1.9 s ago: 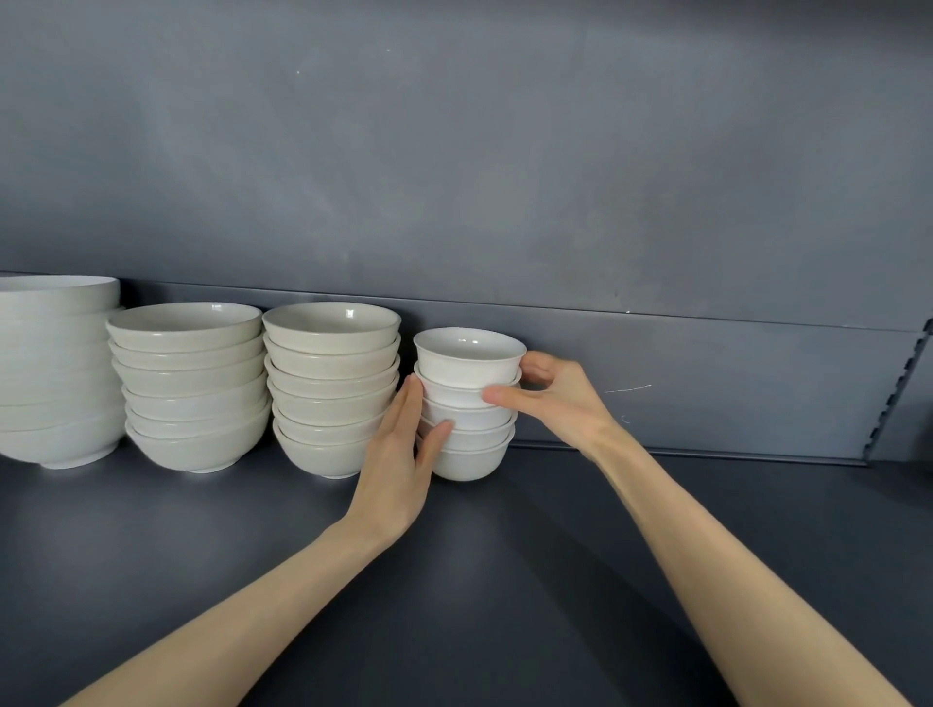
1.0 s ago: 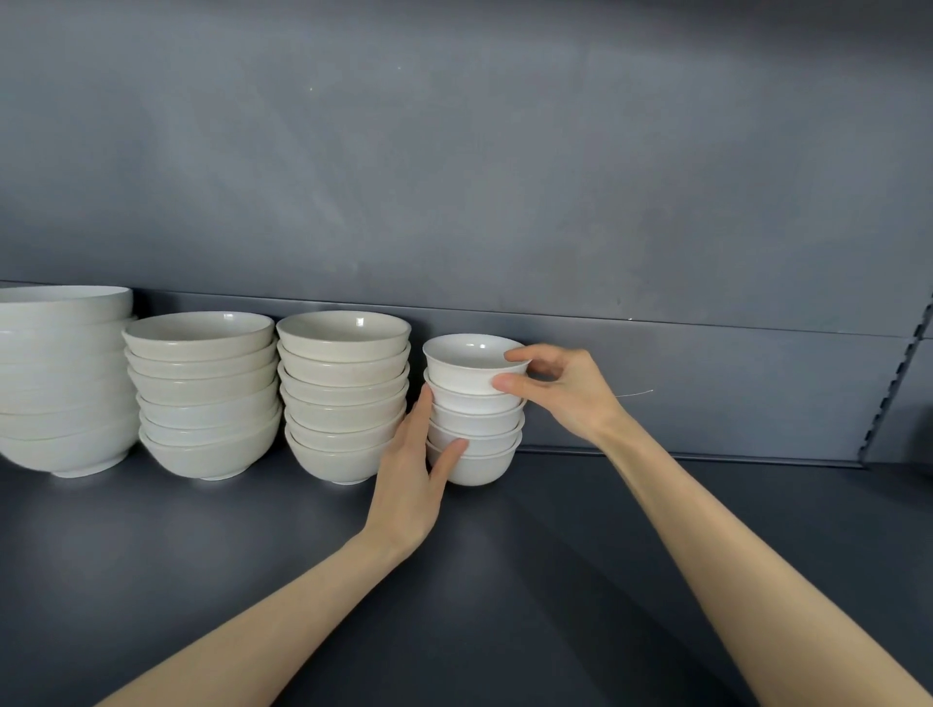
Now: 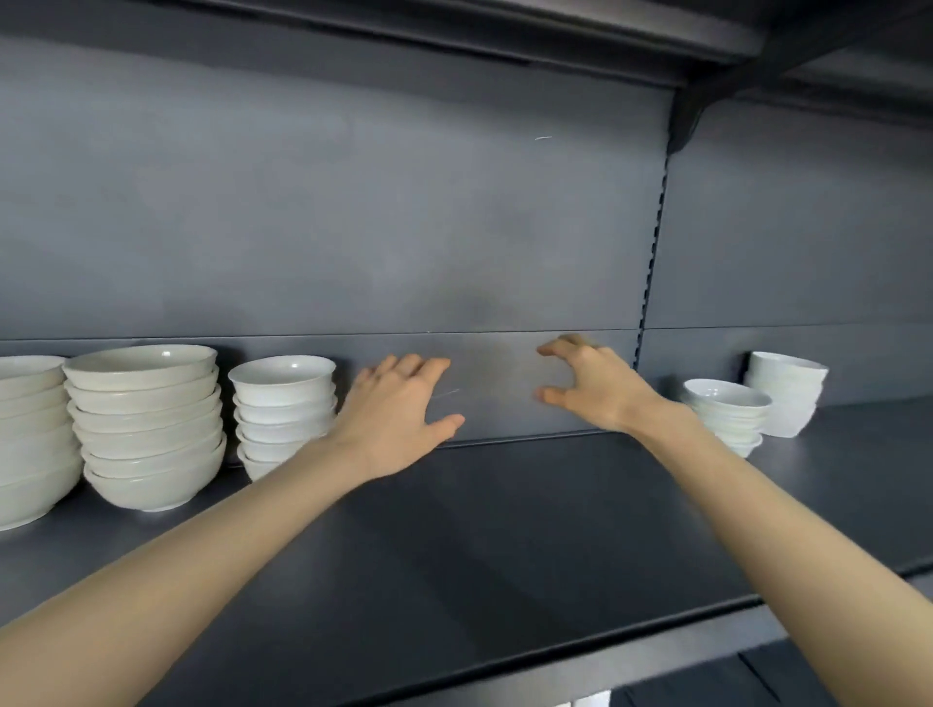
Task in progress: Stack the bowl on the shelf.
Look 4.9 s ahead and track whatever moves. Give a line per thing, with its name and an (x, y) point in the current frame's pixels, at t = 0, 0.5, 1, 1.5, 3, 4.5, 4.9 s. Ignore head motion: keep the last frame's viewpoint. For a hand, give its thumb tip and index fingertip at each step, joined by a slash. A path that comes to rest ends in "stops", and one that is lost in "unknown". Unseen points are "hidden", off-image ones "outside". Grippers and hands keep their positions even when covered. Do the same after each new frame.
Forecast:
stack of three deep white bowls: (784, 394) (784, 394) (784, 394) (784, 394) (797, 390) (924, 400) (870, 458)
left hand: (465, 404)/(448, 346) (737, 431)/(704, 360) (799, 401)/(773, 347) (830, 380)/(802, 340) (815, 412)/(761, 379) outside/(874, 397) (903, 507)/(817, 450)
right hand: (531, 388)/(535, 344) (823, 442)/(808, 389) (865, 396)/(855, 354) (857, 374)/(853, 342) (816, 374)/(793, 358) outside/(927, 347) (922, 440)/(885, 384)

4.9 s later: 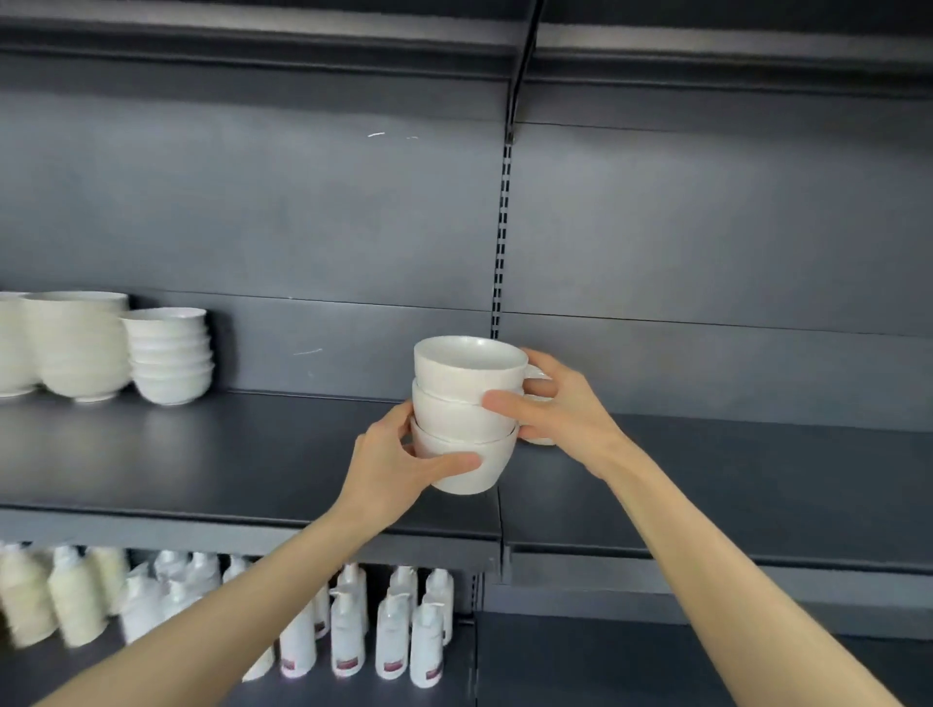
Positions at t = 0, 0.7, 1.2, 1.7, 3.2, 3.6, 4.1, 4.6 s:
stack of three deep white bowls: (466, 414) (279, 342) (240, 365) (239, 373) (247, 366) stops
left hand: (476, 459)/(445, 406) (273, 374)/(263, 341) (224, 387)/(225, 360) (216, 395)/(226, 367) (217, 384)/(212, 363) (206, 388)/(210, 383) (212, 376)/(224, 341) (276, 376)/(290, 314)
right hand: (487, 398)/(497, 350) (289, 326)/(299, 288) (234, 348)/(253, 318) (226, 361)/(248, 331) (239, 356)/(268, 330) (242, 362)/(270, 338) (278, 372)/(307, 343) (370, 390)/(402, 340)

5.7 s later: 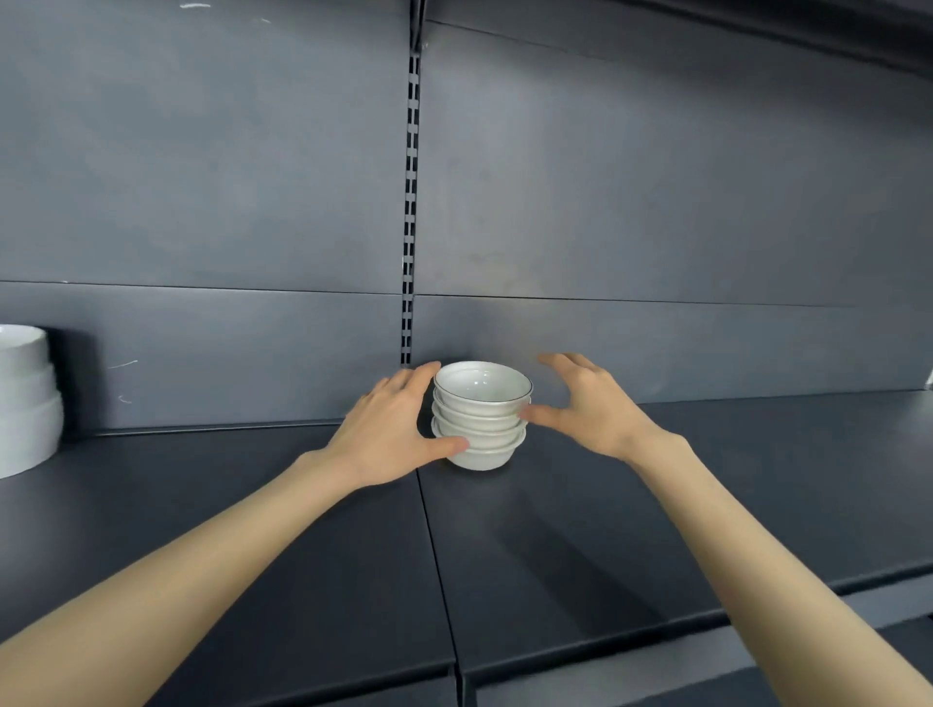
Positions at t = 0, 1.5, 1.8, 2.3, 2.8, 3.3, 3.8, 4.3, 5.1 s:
stack of small dark-rimmed shallow bowls: (481, 415) (441, 393) (343, 381) (60, 454) (64, 453) (98, 436) (112, 421) (116, 411) (129, 408)
left hand: (471, 440)/(443, 356) (450, 440)/(424, 383) (340, 433)/(320, 366) outside/(21, 436) outside/(37, 432) (56, 490)/(75, 416) (72, 472)/(80, 419) (66, 454)/(62, 431) (66, 444)/(80, 424)
right hand: (515, 406)/(537, 349) (454, 379)/(457, 349) (333, 365)/(342, 332) outside/(33, 401) outside/(42, 407) (46, 423)/(61, 380) (67, 409)/(88, 366) (89, 390)/(107, 357) (89, 385)/(137, 355)

